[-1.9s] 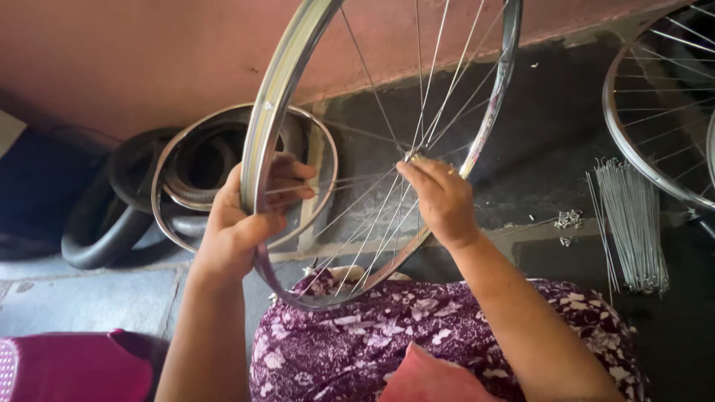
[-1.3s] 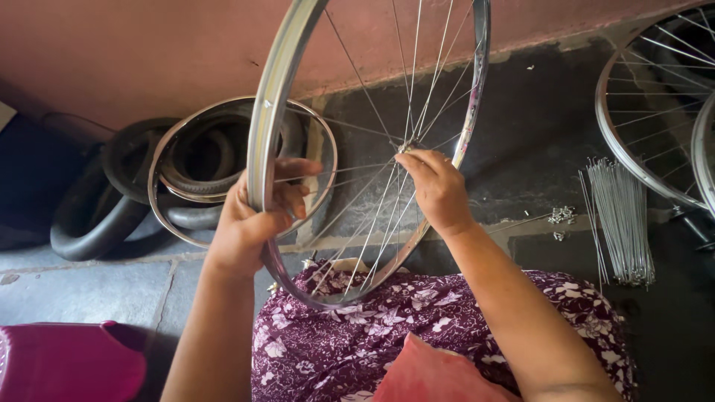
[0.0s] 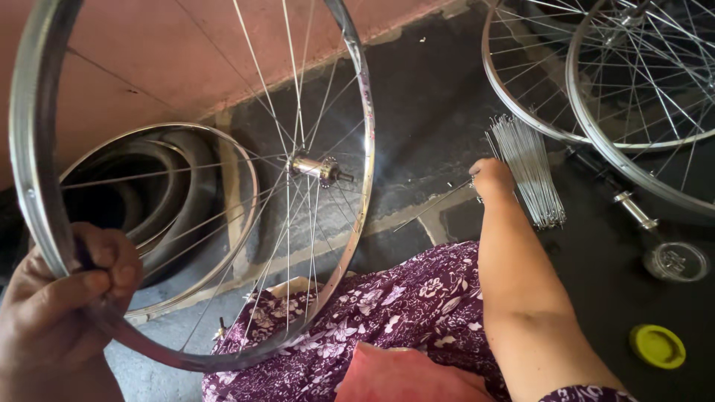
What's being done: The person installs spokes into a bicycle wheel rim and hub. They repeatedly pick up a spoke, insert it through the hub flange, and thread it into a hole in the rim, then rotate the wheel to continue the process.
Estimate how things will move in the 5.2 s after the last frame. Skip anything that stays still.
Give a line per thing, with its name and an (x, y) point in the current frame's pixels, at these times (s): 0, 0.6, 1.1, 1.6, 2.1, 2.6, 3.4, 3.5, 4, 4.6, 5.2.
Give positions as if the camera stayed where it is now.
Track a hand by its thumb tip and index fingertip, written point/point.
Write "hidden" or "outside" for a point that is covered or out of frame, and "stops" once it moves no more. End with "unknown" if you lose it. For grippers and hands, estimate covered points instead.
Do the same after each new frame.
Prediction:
partly laced silver bicycle wheel: (311, 168) (292, 161) (295, 163) (293, 164) (297, 166) (299, 168) (293, 185) (291, 193) (275, 203) (258, 207) (251, 208)
thin steel spoke: (431, 204) (431, 204) (431, 204) (431, 204) (431, 204) (441, 202) (417, 233) stops
left hand: (97, 280)/(103, 261) (88, 261)/(84, 220) (91, 266)/(89, 227) (98, 274)/(93, 237) (106, 283)/(102, 248) (108, 291)/(105, 258) (298, 259)/(304, 245) (314, 257)/(324, 253) (354, 288)/(347, 280) (326, 261)/(329, 254) (322, 236)/(330, 230)
right hand: (471, 173)/(464, 164) (446, 169)/(446, 175) (454, 177)/(452, 178) (463, 173)/(463, 171) (454, 184)/(460, 188) (447, 186)/(450, 190) (379, 358)/(372, 358) (359, 387)/(350, 385) (366, 359)/(357, 358) (373, 341)/(364, 342) (401, 334)/(389, 335)

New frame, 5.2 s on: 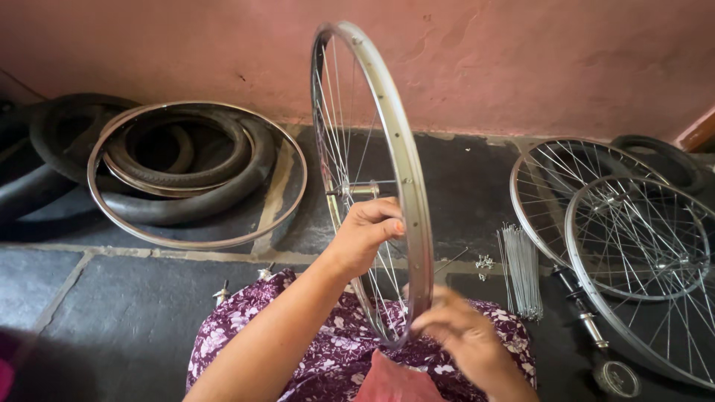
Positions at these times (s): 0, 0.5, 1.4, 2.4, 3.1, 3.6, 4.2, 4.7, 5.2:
small metal spoke nipple: hidden (444, 238) (419, 220) hidden hidden hidden hidden hidden hidden
left hand: (403, 229)/(407, 229) (411, 230)/(416, 227) (410, 229)/(413, 226) (405, 232)/(414, 223) (427, 289)/(412, 221) (438, 285)/(421, 228) (440, 294)/(417, 235) stops
right hand: (423, 330)/(416, 326) (453, 246)/(456, 234) (423, 231)/(424, 222) (417, 250)/(417, 233) (422, 249)/(417, 226) (421, 258)/(420, 239) (424, 270)/(420, 249) (419, 264)/(420, 251) (411, 268)/(417, 254)

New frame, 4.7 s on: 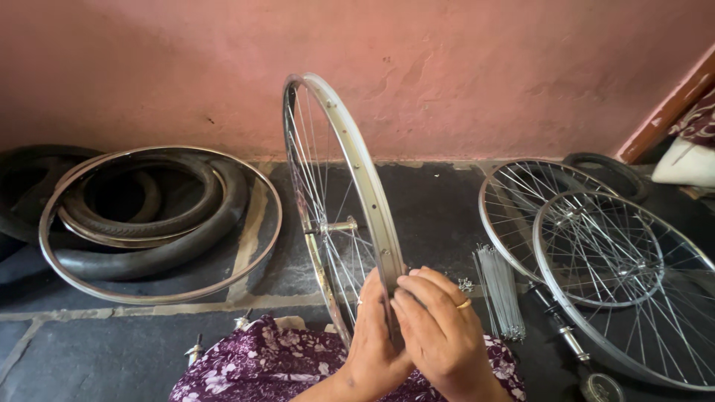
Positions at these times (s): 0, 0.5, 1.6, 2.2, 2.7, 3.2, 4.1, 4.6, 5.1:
partly laced silver bicycle wheel: (338, 227) (339, 225) (339, 226) (338, 228) (340, 227) (338, 227) (332, 230) (330, 223) (322, 212)
left hand: (422, 328)/(394, 275) (422, 332)/(388, 273) (425, 333)/(387, 278) (423, 329)/(395, 279) (420, 329)/(395, 284) (419, 330)/(391, 281) (368, 311)/(343, 270) (341, 351)/(313, 301) (243, 221)/(218, 195)
right hand: (400, 302)/(400, 289) (393, 306)/(398, 292) (395, 308)/(399, 294) (404, 314)/(400, 298) (398, 309)/(401, 295) (400, 313)/(394, 300) (340, 138)/(337, 135) (363, 151)/(359, 128) (420, 304)/(415, 296)

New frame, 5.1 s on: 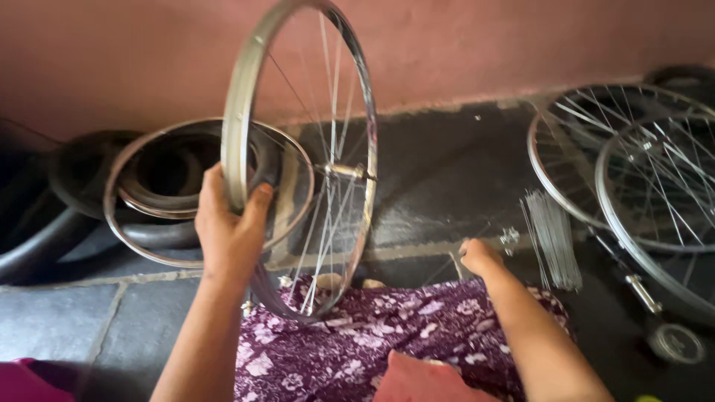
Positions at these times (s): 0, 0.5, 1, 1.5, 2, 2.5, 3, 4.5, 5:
partly laced silver bicycle wheel: (342, 171) (348, 175) (343, 176) (340, 183) (367, 184) (348, 175) (350, 174) (384, 192) (387, 192)
thin steel spoke: (450, 265) (462, 248) (460, 215) (467, 230) (484, 211) (435, 182) (418, 189) (399, 189) (315, 187)
left hand: (262, 187)/(235, 163) (264, 250)/(232, 229) (261, 272)/(233, 233) (256, 286)/(231, 237) (250, 272)/(229, 217) (214, 244)/(191, 188) (209, 245)/(185, 187) (334, 188)/(333, 181) (270, 175)/(277, 169)
right hand: (461, 257)/(456, 249) (425, 281)/(428, 281) (474, 232)/(472, 217) (479, 296)/(482, 264) (490, 264)/(486, 240) (514, 205)/(484, 199) (493, 205)/(466, 202) (392, 194)/(401, 180) (397, 196)/(408, 179)

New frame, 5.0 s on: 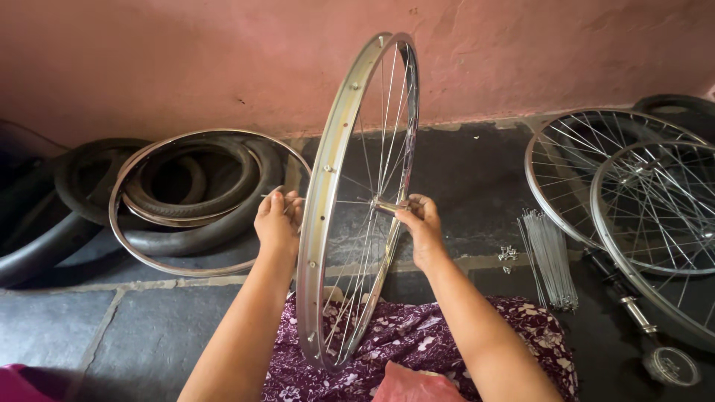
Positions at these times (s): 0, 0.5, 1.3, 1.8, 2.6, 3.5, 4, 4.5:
partly laced silver bicycle wheel: (388, 207) (378, 203) (378, 202) (372, 204) (380, 203) (374, 198) (376, 191) (381, 192)
thin steel spoke: (318, 200) (333, 162) (328, 170) (329, 232) hidden hidden hidden hidden
left hand: (275, 187)/(281, 181) (322, 135)/(306, 134) (309, 152)/(318, 138) (296, 288)/(304, 238) (303, 217)/(271, 188) (283, 310)/(296, 273) (291, 299)/(310, 265) (304, 300)/(322, 268)
right hand: (397, 211)/(408, 195) (383, 210)/(385, 197) (382, 209)/(384, 192) (383, 211)/(377, 203) (383, 208)/(378, 197) (504, 272)/(510, 272) (509, 268)/(517, 265) (506, 259)/(515, 259)

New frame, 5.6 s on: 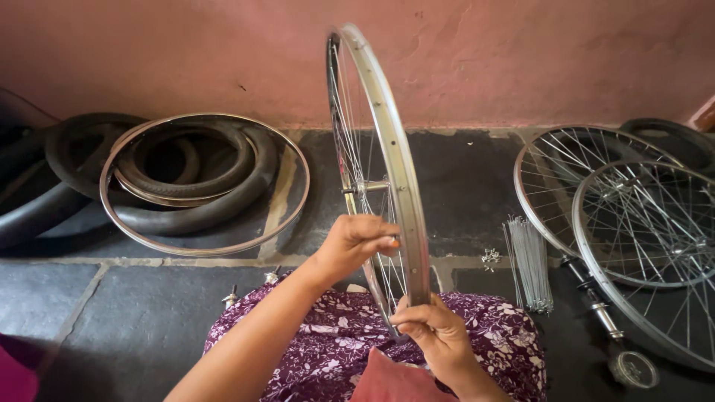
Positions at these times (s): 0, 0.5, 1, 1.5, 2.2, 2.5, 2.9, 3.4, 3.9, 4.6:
partly laced silver bicycle wheel: (374, 185) (372, 188) (363, 188) (361, 189) (364, 188) (363, 188) stops
small metal spoke nipple: (393, 325) (394, 335) (466, 284) (411, 235) hidden hidden hidden hidden hidden hidden
left hand: (395, 242)/(402, 235) (414, 241)/(419, 241) (413, 236)/(420, 238) (410, 236)/(418, 235) (407, 237)/(415, 232) (408, 236)/(416, 233) (408, 236)/(414, 233) (396, 236)/(409, 237) (396, 241)/(409, 242) (413, 244)/(414, 238)
right hand: (399, 327)/(394, 322) (403, 334)/(395, 331) (471, 291)/(469, 281) (415, 241)/(414, 230) (417, 237)/(421, 231) (416, 236)/(420, 230) (419, 256)/(412, 242) (411, 265)/(402, 245) (404, 248)/(401, 232) (357, 115)/(353, 52)

